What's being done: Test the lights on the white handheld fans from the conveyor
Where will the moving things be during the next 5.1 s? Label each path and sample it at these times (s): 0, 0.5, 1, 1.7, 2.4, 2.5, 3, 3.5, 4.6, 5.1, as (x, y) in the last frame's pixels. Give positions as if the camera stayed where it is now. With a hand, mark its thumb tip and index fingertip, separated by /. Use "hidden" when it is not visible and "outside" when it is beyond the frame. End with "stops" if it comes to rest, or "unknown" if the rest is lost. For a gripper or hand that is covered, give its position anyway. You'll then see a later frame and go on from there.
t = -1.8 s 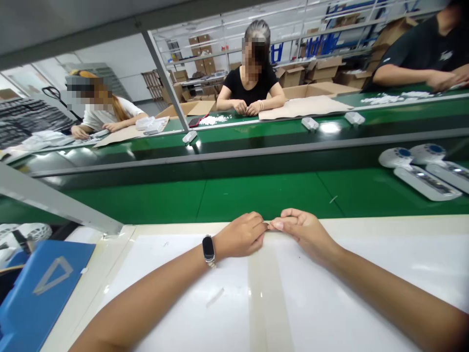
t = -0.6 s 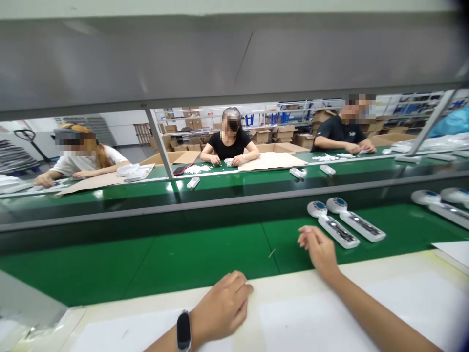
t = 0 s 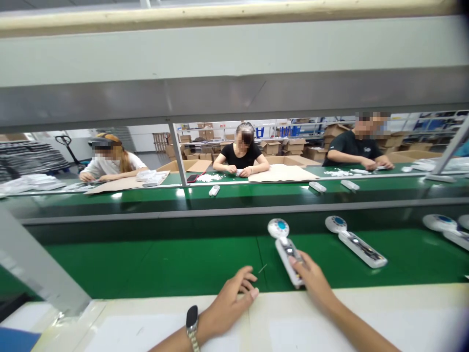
white handheld fan: (287, 254) (235, 273) (238, 281) (244, 283) stops
white handheld fan: (356, 243) (337, 238) (302, 250) (275, 286) (271, 284) stops
left hand: (256, 290)/(257, 275) (248, 278)/(233, 257) (243, 277)/(239, 263) (248, 289)/(245, 268) (250, 290)/(247, 270) (250, 290)/(247, 270) (250, 292)/(246, 270) (252, 294)/(247, 270) stops
right hand: (293, 257)/(289, 252) (334, 239)/(341, 235) (300, 257)/(296, 257) (273, 289)/(265, 272) (273, 288)/(264, 272) (273, 288)/(264, 273) (274, 287)/(265, 272) (275, 292)/(266, 271) stops

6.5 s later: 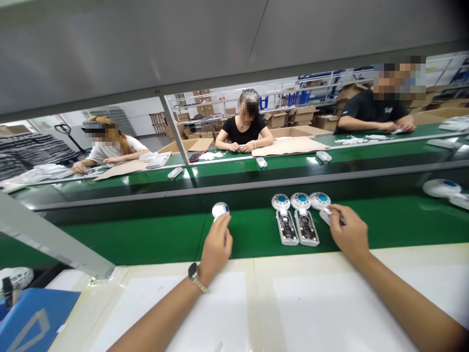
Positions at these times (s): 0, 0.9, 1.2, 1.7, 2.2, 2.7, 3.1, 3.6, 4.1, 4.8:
white handheld fan: (221, 219) (132, 242) stops
white handheld fan: (285, 221) (285, 221) (285, 221) (237, 224) (217, 209) (254, 254) stops
white handheld fan: (328, 210) (309, 218) (303, 224) (301, 225) (299, 224) (286, 242) (285, 247) (282, 246) stops
left hand: (230, 232)/(234, 217) (247, 240)/(246, 233) (244, 238)/(243, 233) (242, 235)/(232, 223) (228, 224)/(218, 211) (263, 257)/(254, 241) (260, 262)/(256, 241) (261, 262)/(255, 242) (261, 263)/(256, 242) (264, 268)/(256, 242)
right hand: (333, 212)/(327, 205) (305, 222)/(309, 220) (299, 228)/(298, 224) (298, 230)/(296, 224) (301, 224)/(296, 223) (285, 246)/(282, 231) (287, 247)/(283, 232) (285, 246)/(282, 232) (286, 248)/(280, 233) (287, 254)/(280, 233)

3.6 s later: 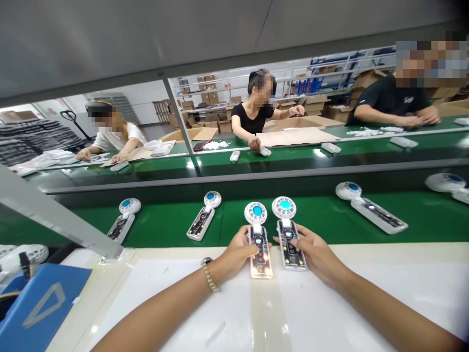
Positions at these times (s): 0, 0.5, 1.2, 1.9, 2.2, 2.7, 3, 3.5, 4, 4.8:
white handheld fan: (259, 242) (262, 246) (262, 245) (267, 244) (267, 244) (254, 256) (235, 237) (218, 211) (169, 220) (169, 220)
white handheld fan: (289, 236) (291, 239) (290, 238) (293, 238) (292, 237) (326, 259) (327, 231) (269, 229) stops
white handheld fan: (372, 209) (372, 209) (372, 209) (372, 209) (372, 209) (372, 209) (372, 209) (372, 209) (372, 209) (223, 208)
white handheld fan: (450, 188) (450, 188) (450, 188) (450, 188) (450, 188) (450, 188) (450, 188) (450, 188) (450, 188) (317, 217)
left hand: (264, 251)/(260, 231) (265, 252)/(260, 231) (268, 256)/(260, 232) (268, 257)/(261, 231) (268, 257)/(261, 232) (249, 220)/(262, 247) (230, 208)/(243, 227) (227, 214)/(227, 206) (242, 222)/(238, 216) (228, 214)/(222, 209)
right hand: (290, 237)/(286, 224) (291, 239)/(285, 224) (291, 245)/(285, 224) (292, 246)/(286, 224) (293, 248)/(286, 224) (317, 218)/(299, 244) (327, 204)/(310, 218) (320, 213)/(314, 209) (362, 207)/(357, 207) (311, 217)/(308, 211)

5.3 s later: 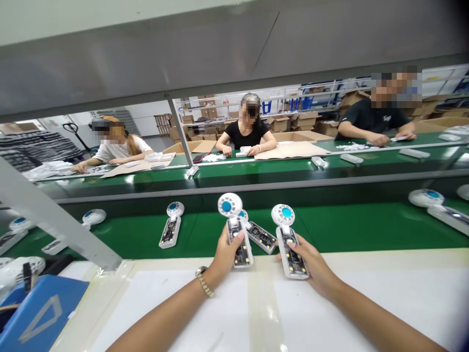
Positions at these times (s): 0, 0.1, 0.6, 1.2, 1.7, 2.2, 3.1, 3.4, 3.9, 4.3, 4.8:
white handheld fan: (236, 232) (245, 240) (254, 247) (256, 248) (260, 249) (259, 249) (257, 247) (257, 247) (257, 248) (251, 260) (231, 234)
white handheld fan: (289, 243) (287, 247) (282, 245) (281, 245) (283, 248) (283, 247) (282, 246) (282, 247) (282, 249) (296, 261) (352, 238)
left hand: (245, 235)/(240, 231) (252, 238)/(248, 235) (258, 256)/(255, 239) (263, 262)/(260, 241) (262, 262)/(260, 241) (262, 261)/(259, 241) (263, 266)/(259, 242) (263, 267)/(260, 242) (263, 268)/(260, 242) (252, 239)/(262, 250) (237, 229)/(229, 221)
right hand: (288, 241)/(283, 236) (285, 246)/(279, 237) (284, 252)/(278, 232) (283, 252)/(278, 231) (284, 252)/(279, 231) (285, 253)/(280, 231) (285, 258)/(279, 230) (285, 258)/(279, 230) (285, 257)/(280, 229) (302, 232)/(286, 249) (354, 209)/(338, 226)

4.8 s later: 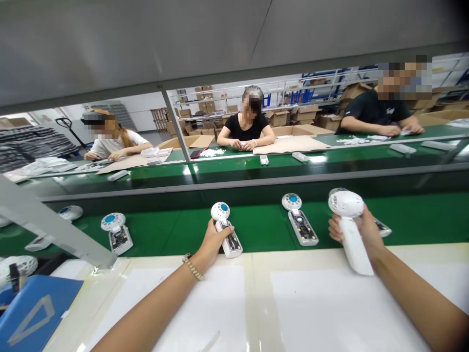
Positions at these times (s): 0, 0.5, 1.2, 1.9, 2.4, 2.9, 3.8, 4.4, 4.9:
white handheld fan: (226, 231) (230, 217) (107, 228) stops
white handheld fan: (352, 233) (311, 218) (161, 229) stops
white handheld fan: (300, 220) (300, 220) (300, 220) (241, 225) (230, 221) (211, 214) (253, 258) stops
white handheld fan: (375, 223) (375, 223) (316, 212) (291, 227) (290, 226) (308, 232) (289, 247) (281, 250) (283, 250)
left hand: (235, 225)/(226, 216) (234, 231)/(239, 222) (238, 238)/(242, 228) (241, 234)/(237, 226) (237, 235)/(226, 220) (218, 218)/(213, 214) (259, 248)/(250, 242) (258, 260)/(256, 243) (261, 261)/(255, 243)
right hand: (355, 203)/(338, 220) (315, 219)/(312, 211) (319, 223)/(326, 217) (300, 233)/(294, 230) (296, 234)/(292, 224) (296, 236)/(294, 228) (287, 249)/(283, 232) stops

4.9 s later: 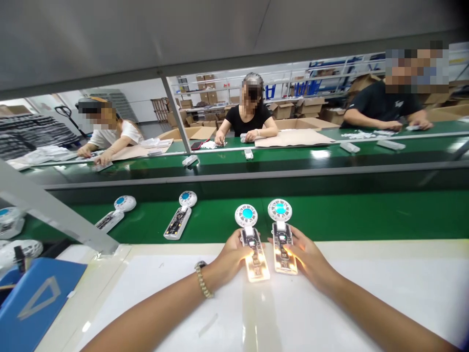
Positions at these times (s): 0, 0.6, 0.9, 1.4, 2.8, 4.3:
white handheld fan: (252, 244) (254, 245) (254, 245) (255, 245) (252, 251) (194, 219)
white handheld fan: (283, 239) (282, 239) (281, 239) (281, 240) (289, 250) (273, 211)
left hand: (259, 251)/(254, 234) (262, 254)/(256, 233) (260, 256)/(256, 234) (263, 260)/(256, 232) (255, 236)/(258, 235) (253, 254)/(263, 252)
right hand: (284, 241)/(281, 225) (284, 243)/(282, 225) (283, 243)/(281, 225) (284, 247)/(281, 225) (294, 233)/(278, 235) (292, 253)/(289, 264)

